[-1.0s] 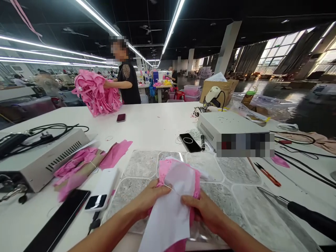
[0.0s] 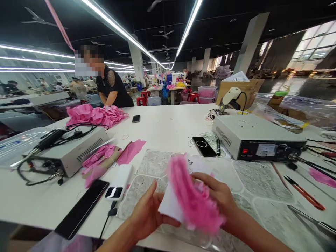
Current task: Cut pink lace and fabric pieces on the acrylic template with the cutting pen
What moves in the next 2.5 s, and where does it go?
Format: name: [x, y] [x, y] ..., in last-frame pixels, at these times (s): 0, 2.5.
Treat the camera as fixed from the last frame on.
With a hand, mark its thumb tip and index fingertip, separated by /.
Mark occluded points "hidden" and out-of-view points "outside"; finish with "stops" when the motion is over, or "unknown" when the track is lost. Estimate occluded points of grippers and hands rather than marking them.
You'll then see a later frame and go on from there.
pink fabric bundle with white paper: [190, 195] outside
left hand: [157, 177]/[173, 200] outside

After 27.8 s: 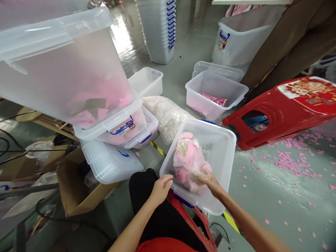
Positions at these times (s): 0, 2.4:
clear plastic bin with blue latches: [200, 165] [199, 180]
plastic bag of pink fabric pieces: [190, 162] [196, 182]
left hand: [173, 180]/[177, 179] [199, 193]/[197, 180]
right hand: [196, 172]/[200, 172] [215, 184]/[208, 172]

